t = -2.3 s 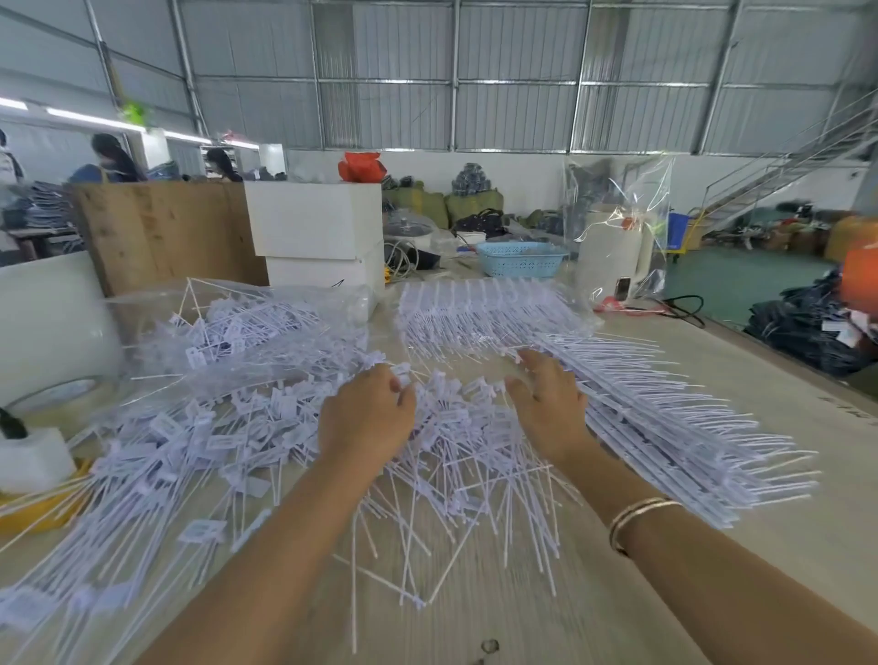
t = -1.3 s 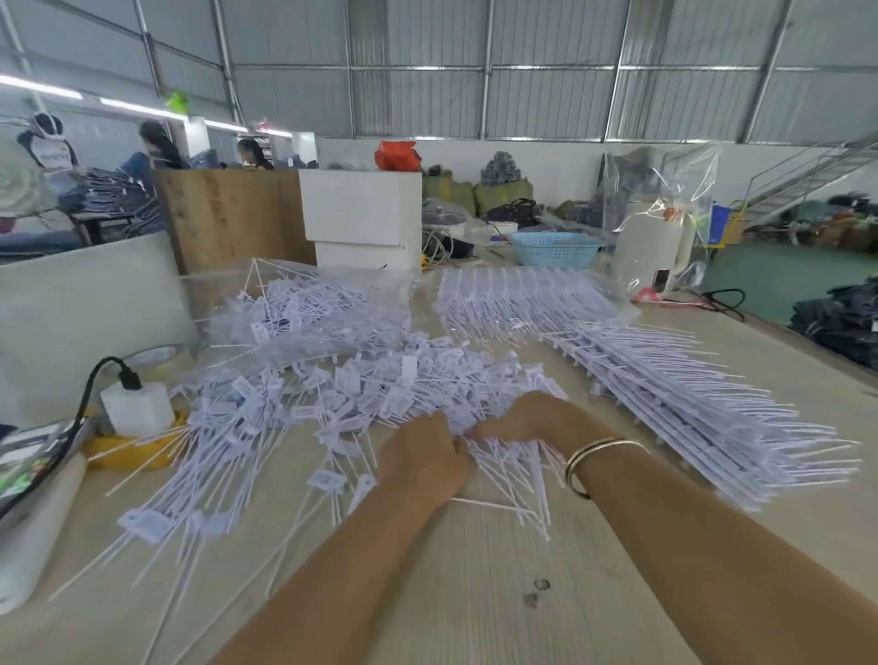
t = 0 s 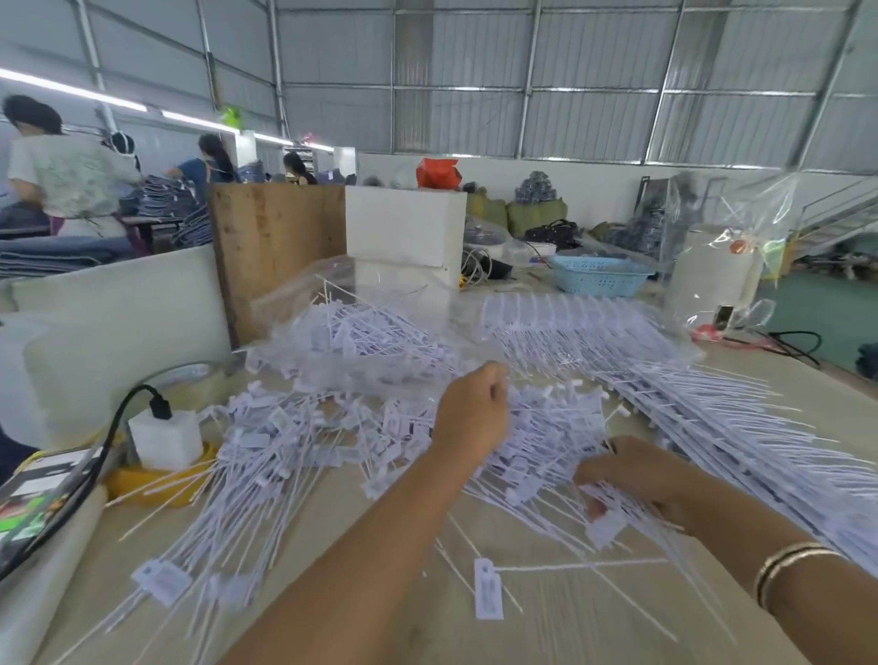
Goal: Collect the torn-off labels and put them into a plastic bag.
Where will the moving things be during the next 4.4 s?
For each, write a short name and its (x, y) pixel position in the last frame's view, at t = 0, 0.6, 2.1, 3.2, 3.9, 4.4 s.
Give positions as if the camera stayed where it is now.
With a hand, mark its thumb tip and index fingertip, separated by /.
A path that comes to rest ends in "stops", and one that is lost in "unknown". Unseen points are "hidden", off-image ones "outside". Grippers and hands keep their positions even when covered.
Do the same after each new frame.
clear plastic bag of labels: (373, 336) (407, 366) (440, 371) (440, 369) (401, 354) (387, 354)
bunch of loose white labels: (535, 446) (584, 458) (568, 452) (695, 271) (474, 385) (459, 393)
left hand: (497, 374)/(508, 368) (338, 332)/(282, 297) (368, 306)/(369, 331) (396, 299)/(394, 337) (359, 272)/(359, 285) (351, 253)/(353, 308)
right hand: (581, 491)/(593, 508) (674, 491)/(678, 489) (598, 439)/(594, 406) (742, 293)/(735, 275) (466, 357)/(458, 333) (451, 347)/(446, 320)

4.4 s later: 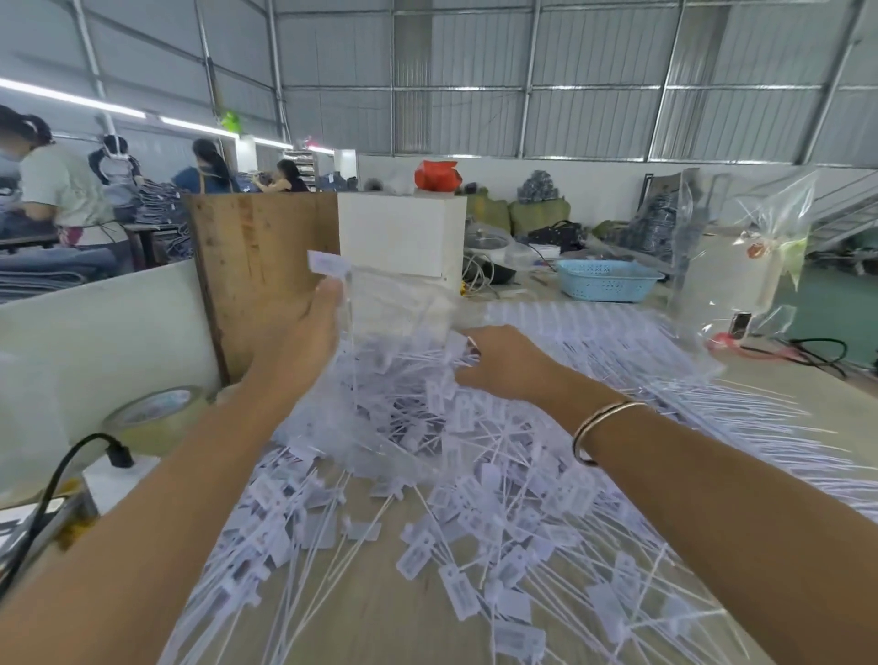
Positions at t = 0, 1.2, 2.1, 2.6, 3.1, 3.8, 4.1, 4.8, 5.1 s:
clear plastic bag of labels: (377, 384) (397, 395) stops
bunch of loose white labels: (460, 418) (555, 495) (599, 511) (615, 519) (596, 508) (599, 513) (602, 515) (601, 514) (597, 502)
left hand: (336, 271)/(340, 332) (449, 564)/(536, 501) (589, 574)/(614, 468) (590, 572)/(621, 488) (619, 607)/(588, 447) outside/(651, 514) (648, 610)/(596, 477) (595, 543)/(573, 465) (581, 539)/(516, 538)
right hand: (451, 368)/(445, 338) (629, 524)/(684, 529) (772, 541)/(814, 553) (755, 576)/(772, 581) (644, 430)/(645, 405) (582, 454)/(603, 411) (586, 481)/(618, 429) (583, 523)/(595, 450) (578, 450)/(608, 409)

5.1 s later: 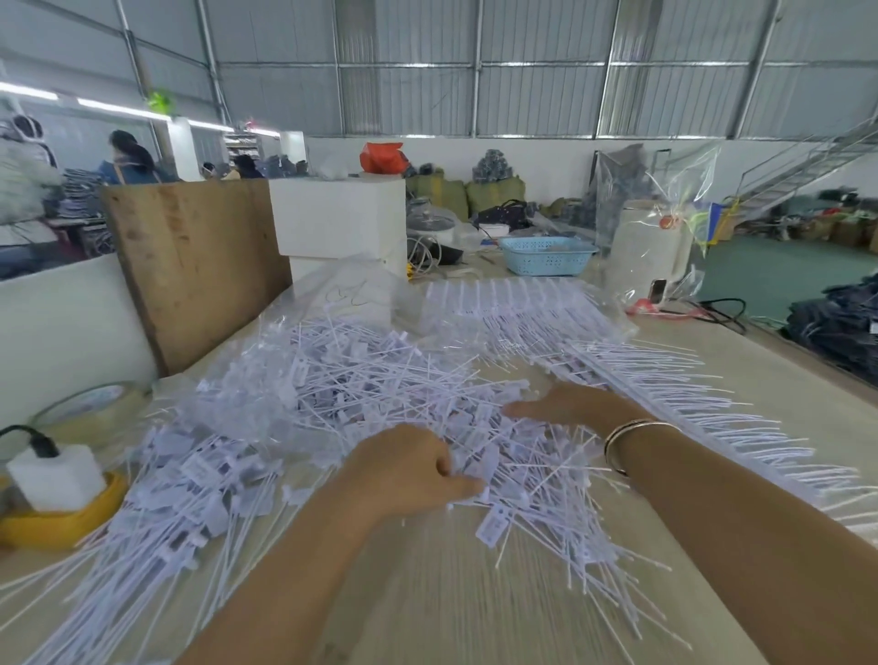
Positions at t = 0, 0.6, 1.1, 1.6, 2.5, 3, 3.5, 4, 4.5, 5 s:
clear plastic bag of labels: (316, 363) (316, 363) (316, 363) (317, 357) (324, 362) (303, 354) (259, 357) (286, 359) (273, 355) (287, 360)
bunch of loose white labels: (508, 452) (510, 468) (524, 434) (535, 414) (431, 398) (351, 362) (340, 346) (358, 368) (359, 379) (356, 380)
left hand: (484, 481)/(429, 487) (496, 486)/(454, 494) (416, 407)/(420, 404) (385, 411)/(397, 390) (381, 258)/(375, 297) (354, 222)/(334, 280) (357, 332)/(350, 355) (331, 333)/(348, 316) (354, 342)/(330, 379) (293, 400)/(297, 355)
right hand: (495, 410)/(527, 373) (478, 447)/(487, 438) (534, 409)/(534, 406) (538, 400)/(545, 398) (420, 375)/(420, 339) (328, 308)/(328, 289) (332, 317)/(332, 296) (382, 351)/(378, 328) (359, 364)/(362, 356) (411, 337)/(406, 347)

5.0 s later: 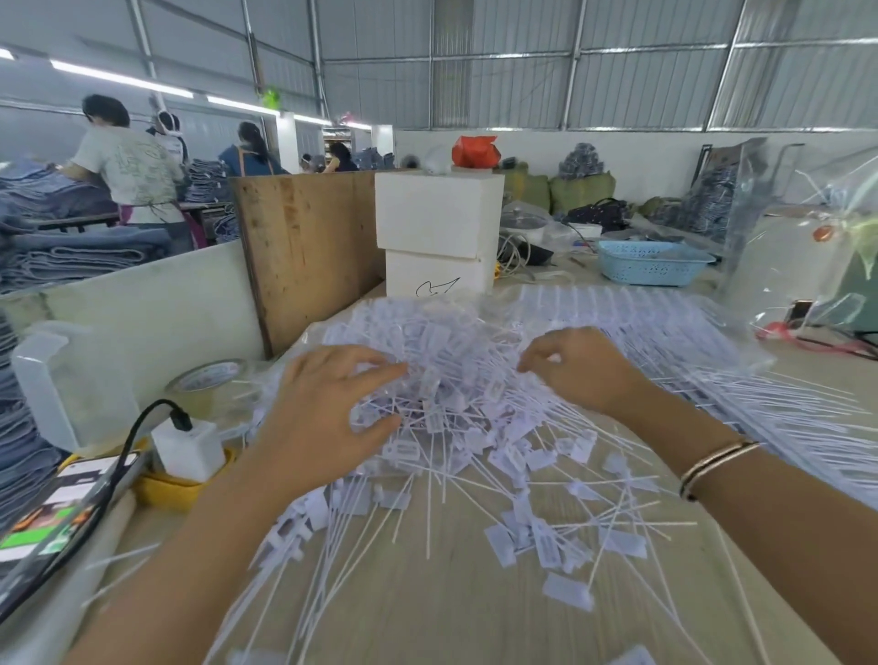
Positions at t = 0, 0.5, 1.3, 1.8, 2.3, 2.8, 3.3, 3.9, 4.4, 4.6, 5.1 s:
clear plastic bag of labels: (398, 367) (387, 360) (392, 360) (390, 362) (394, 362) (415, 363) (435, 346) (450, 342) (452, 361) (475, 372) (475, 372)
bunch of loose white labels: (466, 398) (462, 394) (474, 388) (464, 381) (466, 376) (446, 365) (440, 356) (433, 347) (444, 366) hidden hidden
left hand: (402, 412)/(407, 362) (356, 418)/(347, 423) (405, 442)/(396, 406) (407, 401)/(358, 458) (521, 434)/(543, 369) (481, 384)/(485, 346) (464, 363)/(473, 329) (456, 356)/(464, 318) (492, 407)/(510, 345) (480, 424)/(511, 378) (435, 463)/(447, 447)
right hand: (522, 352)/(514, 362) (538, 371)/(536, 382) (534, 412)/(560, 420) (515, 395)/(526, 403) (528, 362)/(529, 376) (600, 388)/(596, 400) (630, 363)/(644, 377) (672, 341)/(667, 380) (632, 349)/(646, 356) (553, 428)/(550, 434) (481, 480)/(452, 461)

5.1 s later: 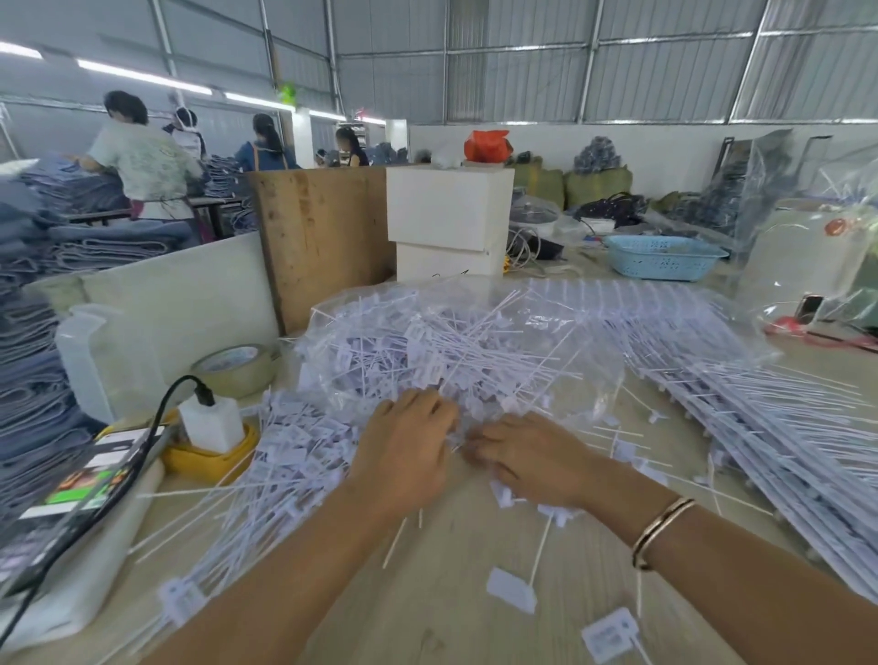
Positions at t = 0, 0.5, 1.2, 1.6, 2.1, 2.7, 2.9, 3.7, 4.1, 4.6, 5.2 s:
bundle of loose white labels: (288, 466) (320, 469) (421, 480) (474, 483) (496, 503) (521, 500) (553, 498) (555, 466) (539, 463) (585, 480) (564, 468)
left hand: (438, 439)/(450, 426) (368, 426)/(316, 416) (410, 441)/(373, 440) (440, 428)/(396, 416) (419, 479)/(415, 486) (448, 503)/(483, 431) (515, 525)/(537, 454) (614, 571)/(596, 467) (587, 488)/(601, 422) (565, 542)/(581, 435) (544, 498)/(550, 436)
right hand: (482, 458)/(456, 441) (474, 471)/(449, 459) (503, 452)/(495, 452) (549, 420)/(534, 433) (481, 504)/(450, 479) (546, 544)/(485, 538) (587, 495)/(564, 509) (638, 388)/(638, 395) (599, 426)/(601, 447) (563, 461)/(574, 394) (558, 517)/(552, 409)

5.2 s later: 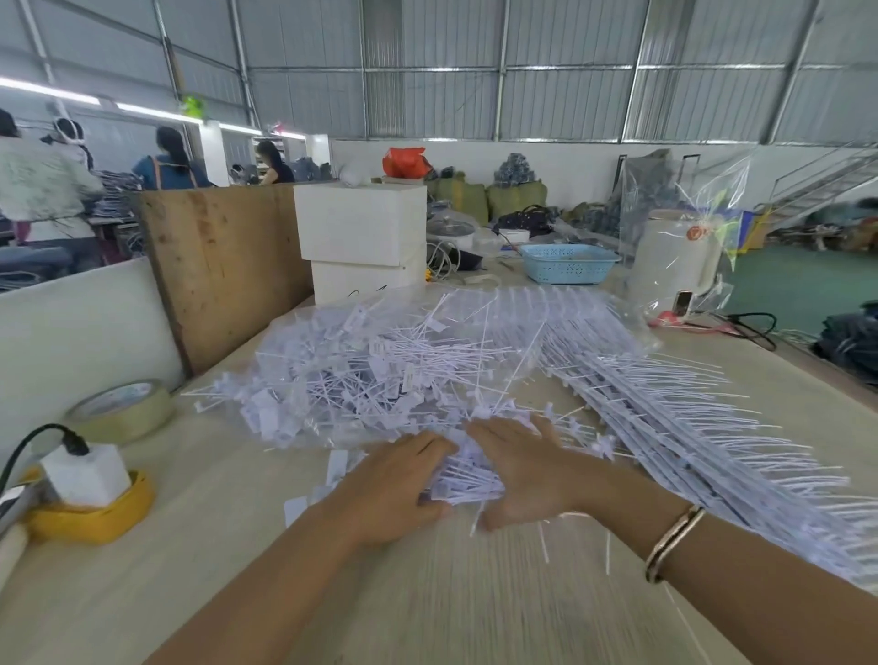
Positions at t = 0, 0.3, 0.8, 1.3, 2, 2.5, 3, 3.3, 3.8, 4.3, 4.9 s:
clear plastic bag of labels: (377, 367) (377, 367) (384, 358) (399, 359) (352, 350) (350, 349) (368, 361) (372, 358) (384, 358) stops
bundle of loose white labels: (464, 473) (439, 465) (472, 410) (491, 314) (400, 363) (384, 357) (417, 393) stops
left hand: (457, 504)/(462, 442) (432, 445)/(443, 413) (311, 369)/(330, 344) (326, 331)/(333, 304) (312, 308)/(343, 266) (313, 346)/(362, 327) (306, 463)/(347, 416) (318, 423)/(316, 416) (334, 383)/(322, 395) (329, 397)/(327, 397) (339, 405)/(343, 410)
right hand: (472, 520)/(463, 416) (466, 482)/(445, 398) (511, 431)/(495, 384) (523, 344)/(510, 319) (434, 373)/(419, 329) (354, 338)/(352, 304) (492, 348)/(485, 349) (521, 393)/(498, 368) (445, 456)/(421, 433) (398, 478)/(353, 456) (376, 516)/(361, 456)

